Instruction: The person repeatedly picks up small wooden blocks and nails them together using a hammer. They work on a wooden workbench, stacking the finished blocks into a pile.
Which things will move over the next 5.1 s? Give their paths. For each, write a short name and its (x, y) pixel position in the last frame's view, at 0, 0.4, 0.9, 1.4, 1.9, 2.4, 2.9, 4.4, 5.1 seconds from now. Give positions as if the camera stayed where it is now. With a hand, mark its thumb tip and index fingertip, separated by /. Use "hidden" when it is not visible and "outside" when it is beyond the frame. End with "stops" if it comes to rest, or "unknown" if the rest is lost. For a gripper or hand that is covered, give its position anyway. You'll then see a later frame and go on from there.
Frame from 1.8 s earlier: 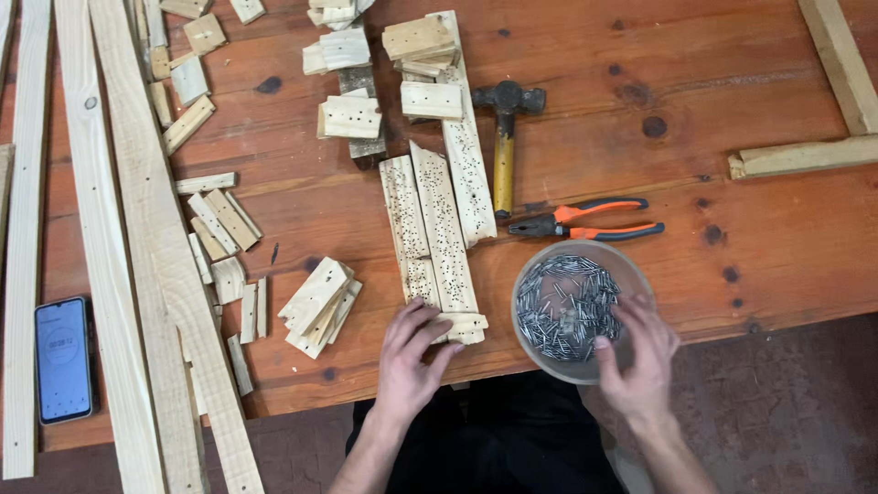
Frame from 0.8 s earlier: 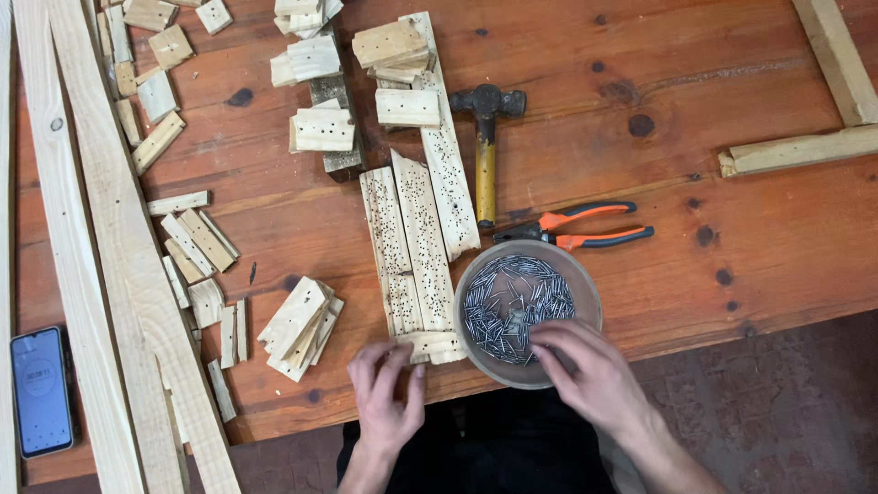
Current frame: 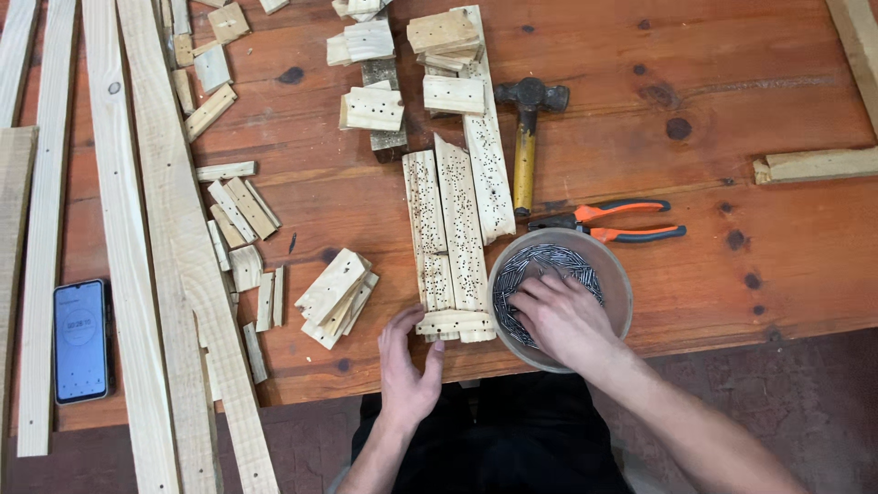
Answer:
small pale wooden block with holes: (454, 322) (454, 322) (454, 322) (454, 322) (454, 322) (457, 321) (472, 324) stops
left hand: (439, 342)/(424, 314) (439, 342)/(424, 316) (438, 343)/(423, 315) (438, 342)/(423, 315) (439, 342)/(424, 315) (448, 345)/(437, 318) (473, 332)/(476, 319) (481, 326)/(489, 320) (483, 331)/(488, 324)
right hand: (518, 313)/(517, 304) (520, 314)/(512, 300) (512, 320)/(505, 307) (516, 316)/(516, 309) (513, 319)/(505, 309) (520, 311)/(518, 307) (500, 337)/(491, 323) (505, 335)/(487, 336) (519, 132)/(543, 152)

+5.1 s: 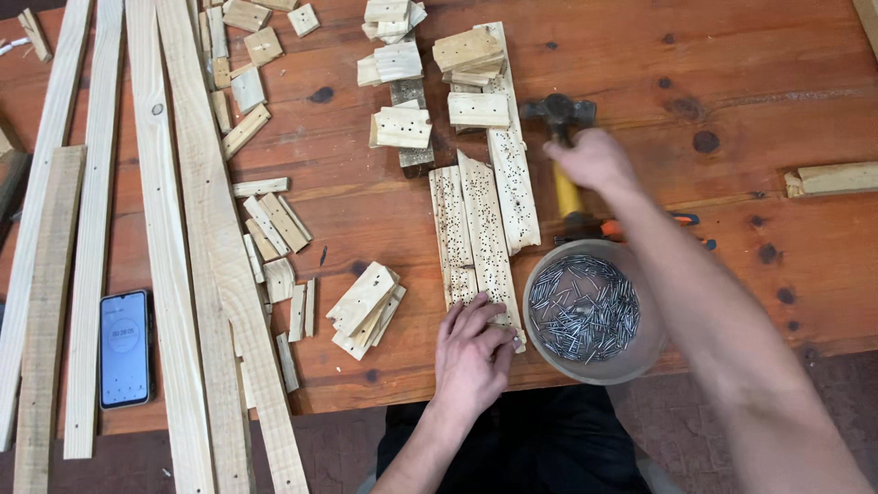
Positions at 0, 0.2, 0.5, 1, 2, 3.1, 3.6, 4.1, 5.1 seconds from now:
yellow-handled ball-peen hammer: (564, 155) (600, 168) (638, 390) (629, 452) (592, 401) (620, 410) (588, 392) (596, 410) (595, 404)
left hand: (511, 343)/(516, 336) (511, 341)/(515, 337) (513, 341)/(516, 338) (514, 340)/(516, 337) (515, 343)/(514, 338) (507, 347)/(508, 325) (498, 344)/(507, 322) (499, 346)/(511, 323) (549, 299)/(548, 299)
right hand: (545, 146)/(568, 165) (595, 156)/(585, 179) (616, 401)/(613, 402) (608, 463)/(607, 455) (574, 388)/(574, 408) (607, 395)/(587, 403) (578, 376)/(572, 396) (579, 418)/(586, 420) (579, 418)/(581, 419)

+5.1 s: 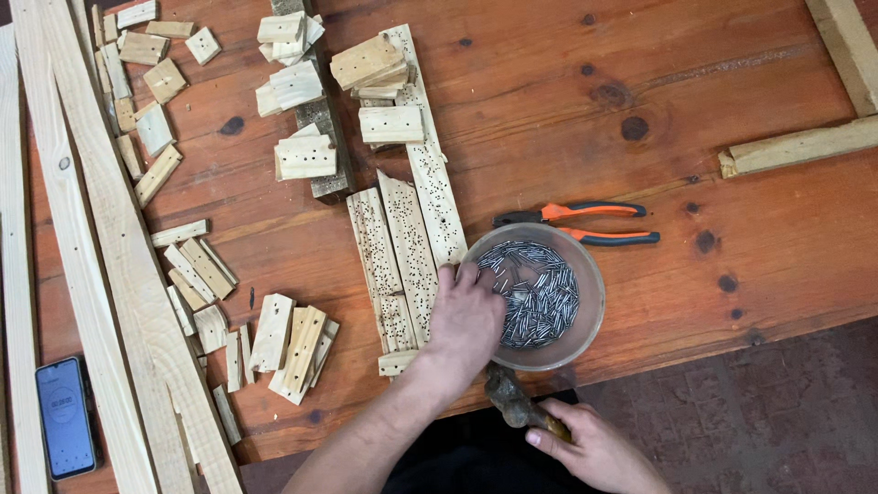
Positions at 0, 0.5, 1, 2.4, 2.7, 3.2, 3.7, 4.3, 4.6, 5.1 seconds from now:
yellow-handled ball-peen hammer: (542, 420) (551, 421) (537, 415) (514, 427) (516, 427) (509, 421) (496, 413) (457, 425) stops
small pale wooden block with holes: (406, 361) (406, 361) (406, 361) (413, 376) (420, 367) (419, 370) (416, 371) (413, 375) stops
left hand: (487, 317)/(488, 315) (432, 347)/(434, 345) (378, 377)/(386, 366) (385, 391)/(395, 383) (382, 385)/(397, 376) (397, 376)/(399, 366) (400, 374)/(400, 370) stops
right hand: (527, 435)/(533, 434) (528, 430)/(543, 437) (517, 422)/(523, 429) (507, 429)/(499, 424) (505, 428)/(500, 421) (498, 422)/(490, 412) (488, 415)/(479, 405) (434, 424)/(428, 412) (433, 413)/(439, 424) (435, 413)/(437, 426)

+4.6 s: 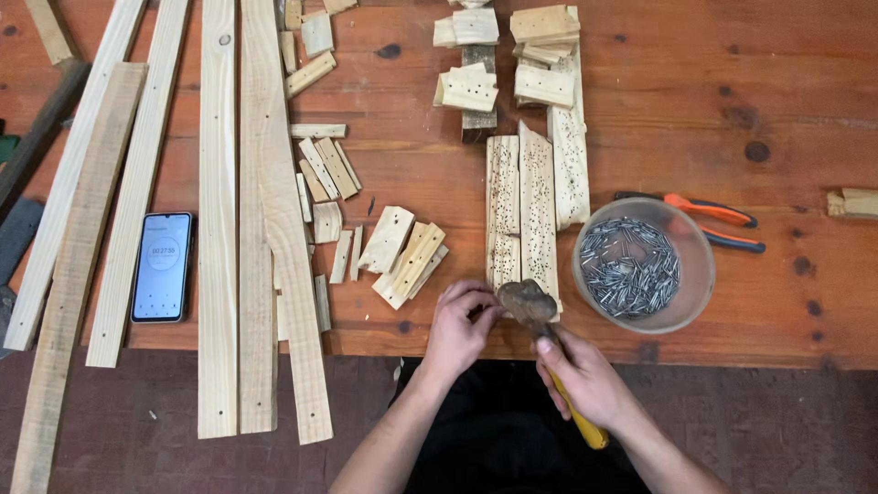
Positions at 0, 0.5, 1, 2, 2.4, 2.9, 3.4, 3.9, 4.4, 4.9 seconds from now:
yellow-handled ball-peen hammer: (553, 357) (557, 358) (573, 357) (558, 372) (587, 378) (574, 361) (559, 325) (560, 328) (564, 338) (561, 348)
left hand: (503, 307)/(499, 306) (504, 306)/(501, 304) (499, 315)/(495, 291) (500, 320)/(495, 289) (503, 320)/(504, 291) (509, 318)/(506, 277) (504, 313)/(497, 284) stops
right hand: (539, 341)/(534, 357) (548, 339)/(534, 357) (566, 346)/(548, 357) (547, 366)/(540, 385) (585, 368)/(569, 383) (567, 345)/(553, 365) (535, 318)/(538, 335) (536, 321)/(553, 342) (555, 327)/(551, 347) (543, 334)/(550, 359)

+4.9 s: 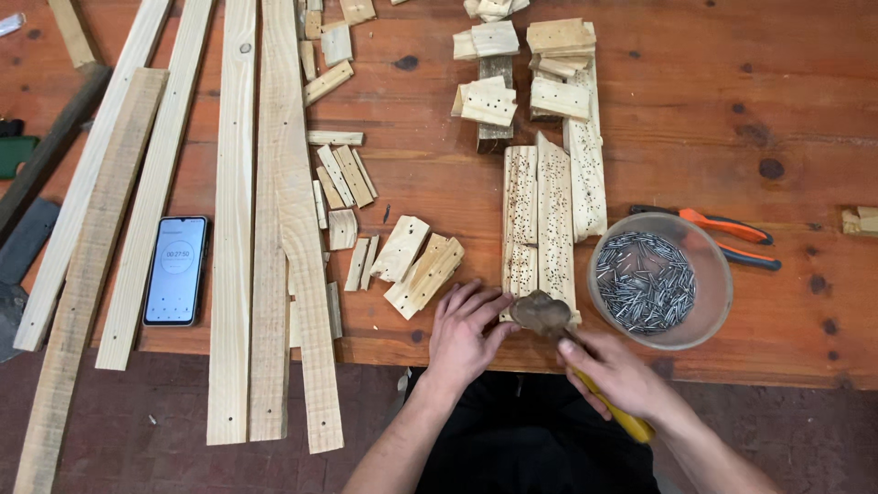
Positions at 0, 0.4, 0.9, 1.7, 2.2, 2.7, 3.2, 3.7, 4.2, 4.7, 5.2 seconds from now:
yellow-handled ball-peen hammer: (576, 360) (619, 372) (646, 365) (686, 363) (700, 356) (714, 355) (719, 357) (698, 359) (673, 358) (657, 368) (655, 375)
small pale wooden block with holes: (528, 314) (552, 323) stops
small tan wooden block with holes: (436, 273) (443, 270) (529, 281) (555, 294) (566, 289) (566, 289) (566, 289) (566, 289) (566, 289) (553, 302) (552, 305)
left hand: (519, 326)/(512, 297) (462, 301)/(458, 275) (519, 298)/(520, 291) (577, 326)/(567, 292) (637, 297)/(637, 282) (622, 288)/(626, 283) (651, 285)/(659, 281) (587, 287)/(582, 280) (551, 298)/(553, 292) (562, 308)/(562, 308) (565, 318)/(565, 312)
right hand: (559, 344)/(564, 371) (615, 358)/(599, 378) (643, 355)/(620, 367) (689, 352)/(661, 360) (732, 348)/(672, 353) (751, 347)/(685, 348) (757, 350)/(690, 353) (727, 349)/(670, 353) (696, 344)/(648, 354) (678, 355)/(631, 366) (676, 364)/(632, 374)

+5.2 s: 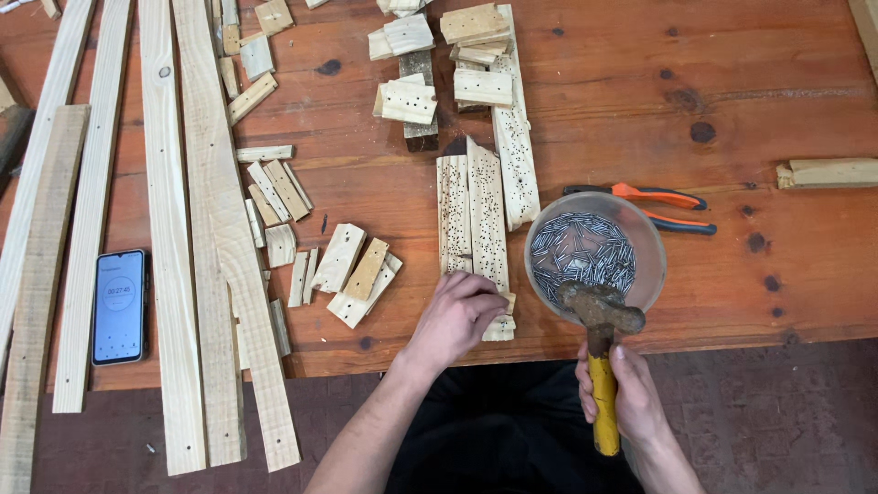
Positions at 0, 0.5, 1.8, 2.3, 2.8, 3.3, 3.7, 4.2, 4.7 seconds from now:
yellow-handled ball-peen hammer: (599, 358) (576, 358) (551, 359) (565, 359) (633, 334) (642, 334) (643, 334) (594, 336) (558, 342)
left hand: (507, 312)/(507, 306) (508, 310)/(507, 307) (489, 315)/(489, 277) (491, 312)/(490, 280) (553, 279)/(558, 278) (544, 266)/(557, 256) (582, 275)/(589, 267) (453, 281)/(464, 271) (434, 298)/(445, 289)
right hand: (617, 345)/(580, 359) (580, 343)/(558, 360) (538, 347)/(541, 370) (560, 344)/(551, 367) (647, 320)/(612, 337) (655, 323)/(617, 334) (656, 321)/(618, 334) (606, 324)/(574, 338) (563, 330)/(541, 346)

